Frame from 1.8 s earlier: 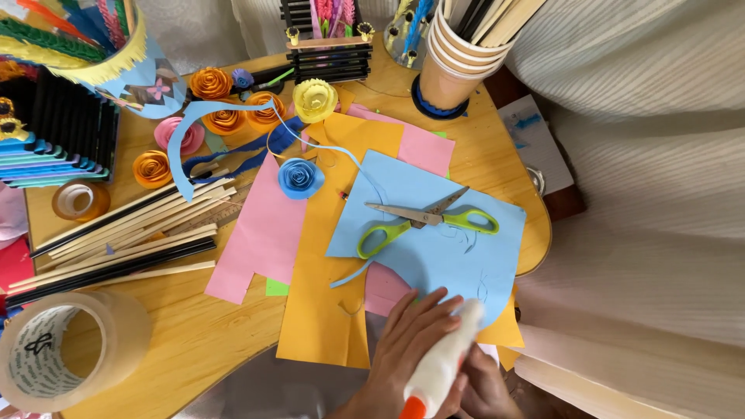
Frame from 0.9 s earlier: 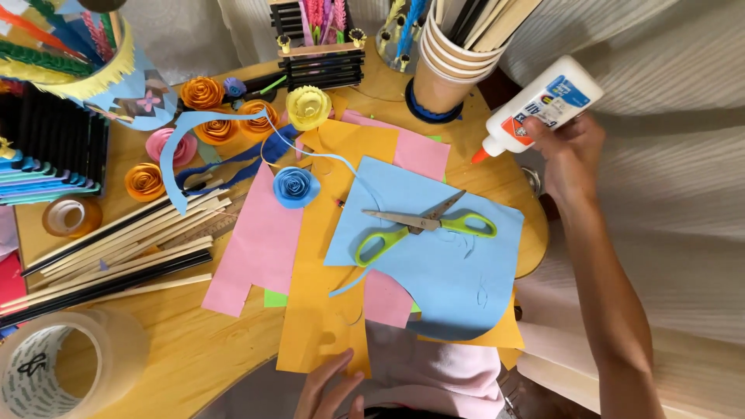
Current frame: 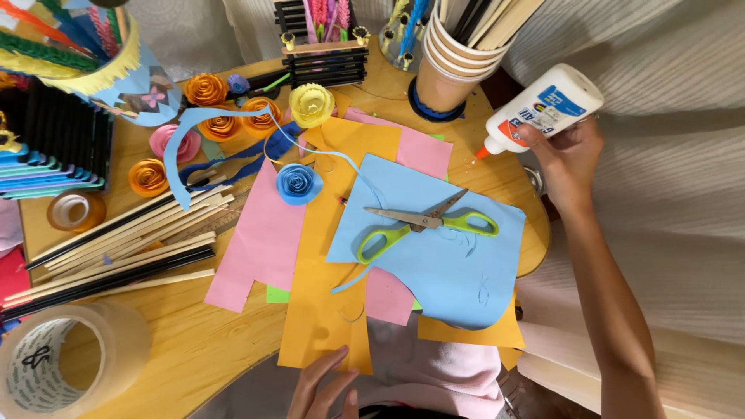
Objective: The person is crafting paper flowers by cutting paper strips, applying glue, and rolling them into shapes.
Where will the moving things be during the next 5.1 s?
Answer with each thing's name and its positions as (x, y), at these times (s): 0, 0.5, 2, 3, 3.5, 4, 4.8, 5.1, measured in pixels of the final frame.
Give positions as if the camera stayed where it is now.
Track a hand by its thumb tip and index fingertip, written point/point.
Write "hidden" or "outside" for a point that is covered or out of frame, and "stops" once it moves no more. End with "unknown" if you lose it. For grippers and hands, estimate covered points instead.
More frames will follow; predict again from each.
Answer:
white glue bottle with orange tip: (542, 111) (561, 119) (530, 163) (527, 240) (519, 254) (548, 317) (551, 338) (556, 305)
light blue rolled paper flower: (299, 184) (299, 184) (297, 194) (386, 313) (399, 347) (408, 355) stops
left hand: (348, 388)/(357, 370) (281, 259)/(280, 230) (307, 207)/(301, 199) (396, 337)/(392, 301) (410, 372)/(408, 339) (407, 373)/(417, 345) (398, 372)/(416, 340) (415, 378)/(416, 346)
right hand: (524, 126)/(543, 112) (568, 120)/(562, 109) (542, 169)/(529, 158) (541, 263)/(518, 220) (524, 280)/(512, 229) (535, 341)/(553, 288) (527, 349)/(555, 311) (546, 331)/(552, 275)

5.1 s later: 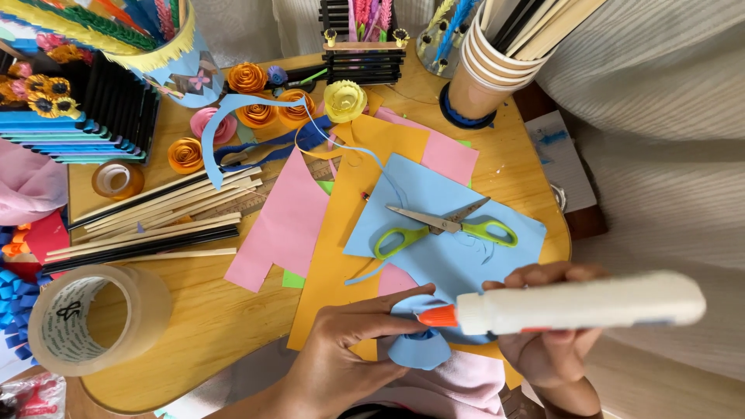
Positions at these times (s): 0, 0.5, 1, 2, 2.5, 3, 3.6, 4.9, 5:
white glue bottle with orange tip: (570, 306) (511, 209) (545, 289) (550, 322) (601, 260) (386, 99) (416, 74) (399, 81) (399, 81)
light blue rolled paper flower: (419, 338) (400, 342) (409, 348) (410, 346) (403, 339) (359, 348) (343, 339) (401, 349) (402, 349)
left hand: (423, 361)/(428, 329) (408, 366)/(409, 333) (412, 370)/(419, 342) (413, 370)/(418, 338) (404, 369)/(411, 331) (369, 381)/(366, 343) (355, 370)/(348, 333) (405, 371)/(404, 337) (403, 370)/(405, 338)
right hand: (558, 329)/(569, 277) (533, 218)/(504, 193) (533, 315)/(545, 262) (533, 331)/(550, 293) (602, 287)/(596, 226) (374, 108)/(358, 113) (417, 102)/(409, 110) (439, 314)/(417, 322) (438, 317)/(410, 329)

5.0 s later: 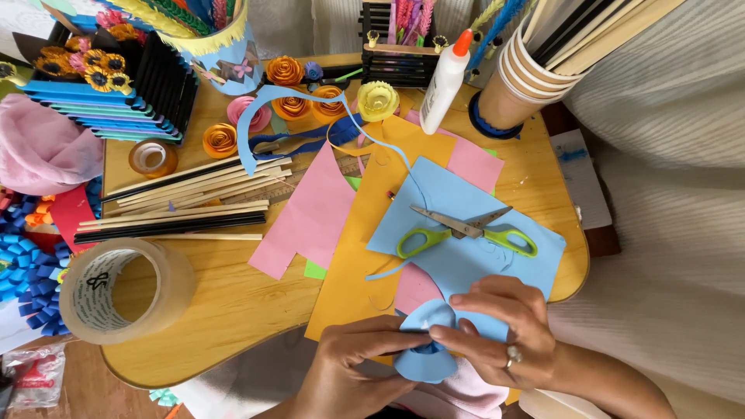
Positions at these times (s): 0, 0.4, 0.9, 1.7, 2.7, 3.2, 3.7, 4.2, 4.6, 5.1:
light blue rolled paper flower: (426, 347) (430, 350) (428, 348) (432, 355) (436, 342) (435, 344) (434, 349) (429, 358) stops
left hand: (424, 368)/(430, 336) (424, 375)/(432, 345) (428, 375)/(431, 342) (435, 376)/(435, 353) (432, 369)/(441, 339) (434, 371)/(440, 338) (429, 356)/(438, 341) (417, 357)/(434, 350) (418, 355)/(432, 350) (427, 352)/(435, 350)
right hand: (463, 318)/(436, 328) (454, 326)/(433, 333) (481, 315)/(440, 326) (476, 313)/(425, 331) (470, 318)/(427, 316) (467, 318)/(459, 281) (454, 329)/(463, 292) (460, 349)/(458, 309) (458, 347)/(460, 313) (458, 348)/(464, 314)

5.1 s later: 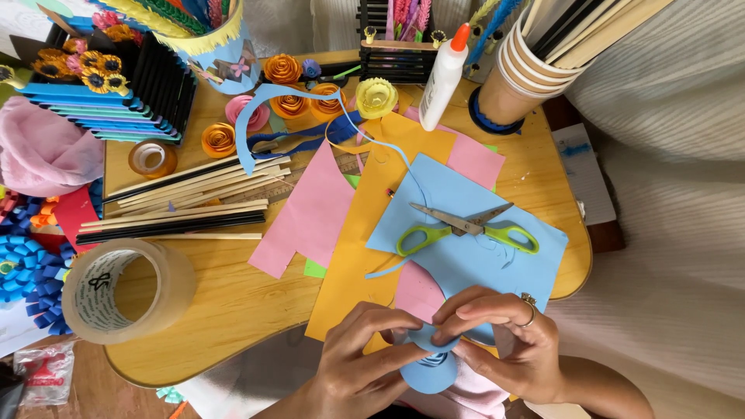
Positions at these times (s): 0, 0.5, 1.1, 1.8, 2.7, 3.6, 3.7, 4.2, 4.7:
light blue rolled paper flower: (428, 361) (427, 361) (426, 361) (423, 344) (417, 329) (406, 248) (402, 242) (394, 227) (359, 195)
left hand: (424, 351)/(432, 349) (426, 350)/(430, 348) (426, 349)/(425, 327) (429, 351)/(426, 325) (430, 338)/(418, 311) (414, 263)/(408, 237) (410, 252)/(402, 234) (399, 229)/(395, 223) (362, 199)/(359, 180)
right hand: (456, 347)/(461, 313) (452, 344)/(453, 309) (454, 343)/(456, 311) (458, 345)/(473, 308) (434, 339)/(445, 329) (503, 280)/(515, 251) (514, 283)/(527, 253) (556, 292)/(571, 266) (586, 298)/(605, 275)

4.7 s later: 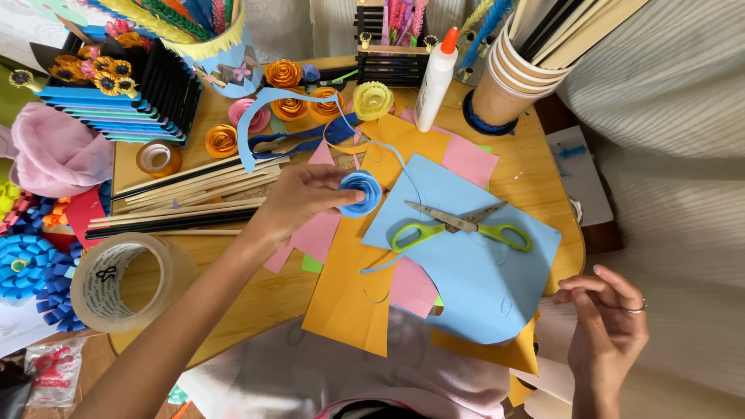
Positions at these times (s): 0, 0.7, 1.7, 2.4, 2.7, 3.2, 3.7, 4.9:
light blue rolled paper flower: (359, 193) (336, 188) stops
left hand: (362, 197)/(359, 179) (317, 180)/(324, 154) (317, 217)/(336, 186) (319, 219)/(336, 192) (307, 207)/(332, 179) (307, 202)/(325, 173) (301, 195)/(311, 168) (324, 240)/(333, 233)
right hand: (582, 295)/(600, 271) (590, 293)/(609, 272) (601, 288)/(617, 268) (589, 258)/(586, 236) (596, 262)/(572, 239) (603, 291)/(576, 270) (614, 306)/(588, 289) (317, 112)/(322, 93)

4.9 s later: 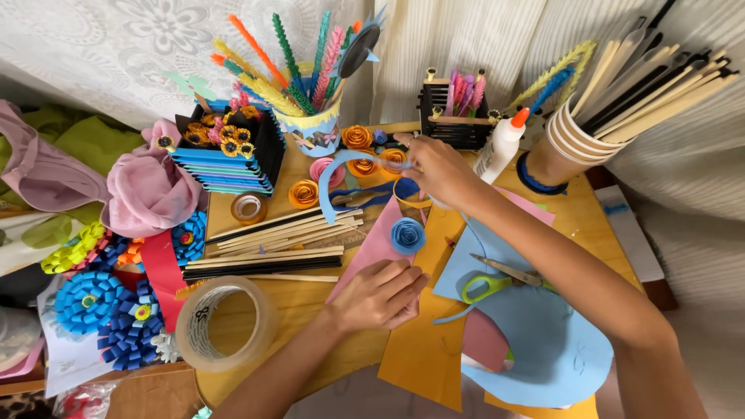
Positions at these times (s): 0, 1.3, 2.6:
curved light blue paper strip: (345, 156) (383, 240) (383, 239)
left hand: (414, 290)/(421, 284) (375, 238)/(387, 229) (414, 269)/(395, 235)
right hand: (398, 173)/(402, 157) (420, 223)/(437, 218) (420, 267)/(394, 213)

